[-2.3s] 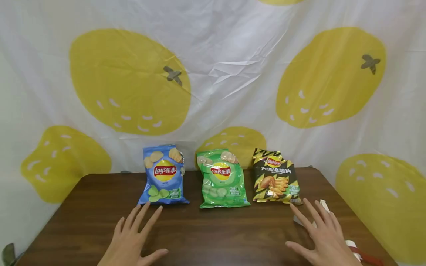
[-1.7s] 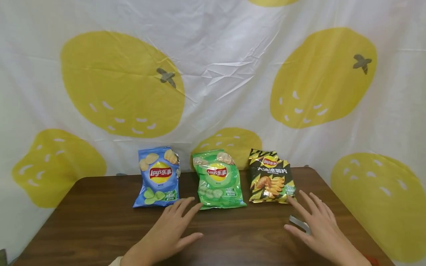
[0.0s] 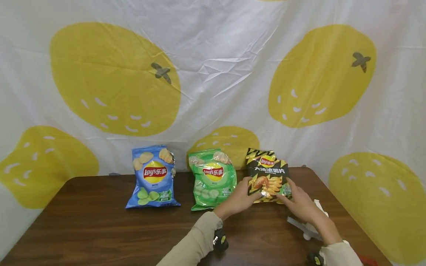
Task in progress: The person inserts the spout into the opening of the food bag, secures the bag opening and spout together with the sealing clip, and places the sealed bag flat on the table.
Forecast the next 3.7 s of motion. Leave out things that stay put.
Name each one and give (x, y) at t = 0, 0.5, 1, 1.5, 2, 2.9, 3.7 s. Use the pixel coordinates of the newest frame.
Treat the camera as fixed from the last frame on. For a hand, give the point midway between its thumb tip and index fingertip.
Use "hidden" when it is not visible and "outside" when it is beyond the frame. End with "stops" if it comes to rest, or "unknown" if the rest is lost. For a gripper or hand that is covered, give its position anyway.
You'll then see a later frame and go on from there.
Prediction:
black and yellow chip bag: (268, 177) (270, 178) (273, 178) (274, 170) (258, 176) (227, 217) (218, 231)
left hand: (256, 181) (254, 180) (254, 180) (255, 175) (236, 182) (208, 224) (203, 240)
right hand: (281, 182) (285, 184) (287, 187) (289, 181) (274, 191) (247, 235) (242, 245)

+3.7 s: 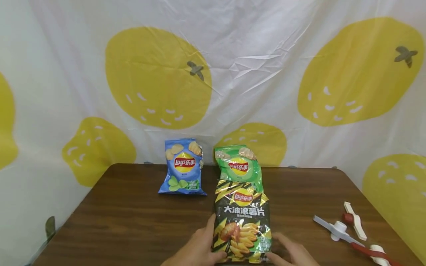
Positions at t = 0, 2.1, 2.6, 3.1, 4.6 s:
dark red sealing clip: (373, 253) (351, 244) (314, 234) (276, 228) (239, 217)
white plastic spout: (378, 253) (361, 254) (326, 240) (291, 234) (244, 222)
left hand: (228, 228) (204, 252) (209, 258) (223, 247) (240, 233)
right hand: (265, 237) (343, 240) (311, 232) (280, 226) (251, 211)

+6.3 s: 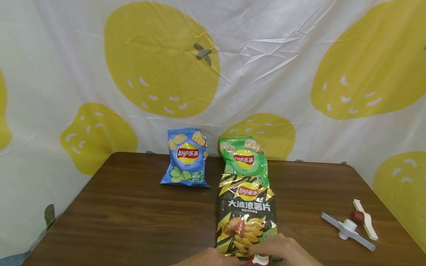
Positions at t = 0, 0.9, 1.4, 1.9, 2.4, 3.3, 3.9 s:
dark red sealing clip: (252, 262) (240, 252) (240, 259) (242, 257) (241, 261) (249, 261) (249, 261)
white plastic spout: (260, 259) (252, 253) (252, 257) (255, 258) (258, 250) (249, 242) (248, 218)
left hand: outside (233, 247) (232, 253) (228, 251) (228, 256) (247, 237) (247, 213)
right hand: (252, 253) (249, 245) (254, 250) (259, 247) (264, 233) (250, 227) (247, 214)

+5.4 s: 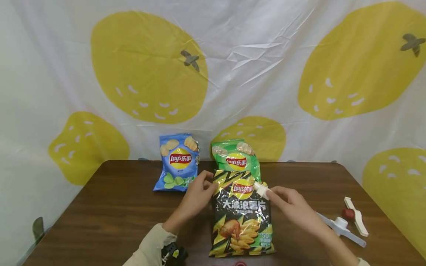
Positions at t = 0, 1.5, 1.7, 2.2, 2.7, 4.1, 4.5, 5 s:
black and yellow chip bag: (242, 214) (231, 204) (231, 202) (229, 204) (230, 203) (225, 198) (225, 202) (223, 202)
white plastic spout: (262, 191) hidden hidden hidden (213, 254) (256, 178) (257, 183) (253, 184)
left hand: (219, 178) (209, 172) (209, 172) (208, 173) (209, 173) (206, 172) stops

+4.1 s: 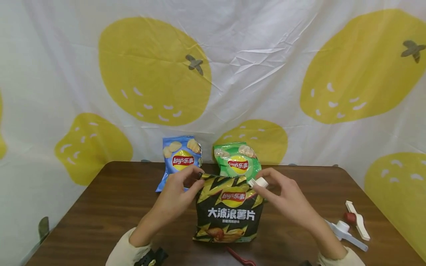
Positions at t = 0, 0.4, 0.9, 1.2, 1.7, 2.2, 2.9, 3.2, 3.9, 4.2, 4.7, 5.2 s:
black and yellow chip bag: (229, 210) (228, 211) (226, 211) (225, 212) (225, 211) (235, 213) (233, 218) (233, 219) (233, 221) (233, 224) (231, 224) (228, 224)
white plastic spout: (258, 183) (259, 188) (255, 189) (255, 189) (257, 190) (256, 191) (254, 195) (251, 193) (249, 194) (247, 195) (245, 194) (242, 192)
left hand: (208, 176) (207, 176) (207, 175) (206, 175) (206, 174) (232, 193) (249, 194) (249, 193) (248, 193) (248, 193) (244, 192) (242, 191)
right hand: (256, 180) (255, 184) (253, 181) (255, 185) (256, 189) (253, 190) (253, 192) (253, 190) (252, 186) (249, 187) (246, 188) (254, 193)

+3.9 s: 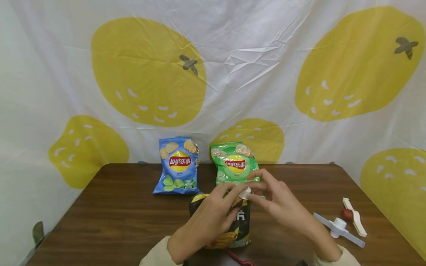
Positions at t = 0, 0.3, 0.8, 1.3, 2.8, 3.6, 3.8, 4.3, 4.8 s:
black and yellow chip bag: (230, 220) (230, 223) (228, 224) (225, 223) (221, 221) (219, 220) (221, 223) (224, 226) (225, 227)
dark red sealing clip: (240, 260) (240, 260) (240, 260) (240, 260) (242, 258) (257, 211) (249, 205) (237, 208) (238, 208)
white plastic spout: (245, 194) (243, 195) (241, 193) (239, 192) (234, 189) (232, 188) (237, 192) (242, 198) (243, 201)
left hand: (245, 193) (244, 193) (241, 191) (238, 191) (235, 189) (233, 187) (236, 190) (242, 198) (242, 197)
right hand: (248, 185) (245, 186) (242, 187) (250, 192) (250, 265) (267, 220) (259, 213) (248, 208) (245, 201)

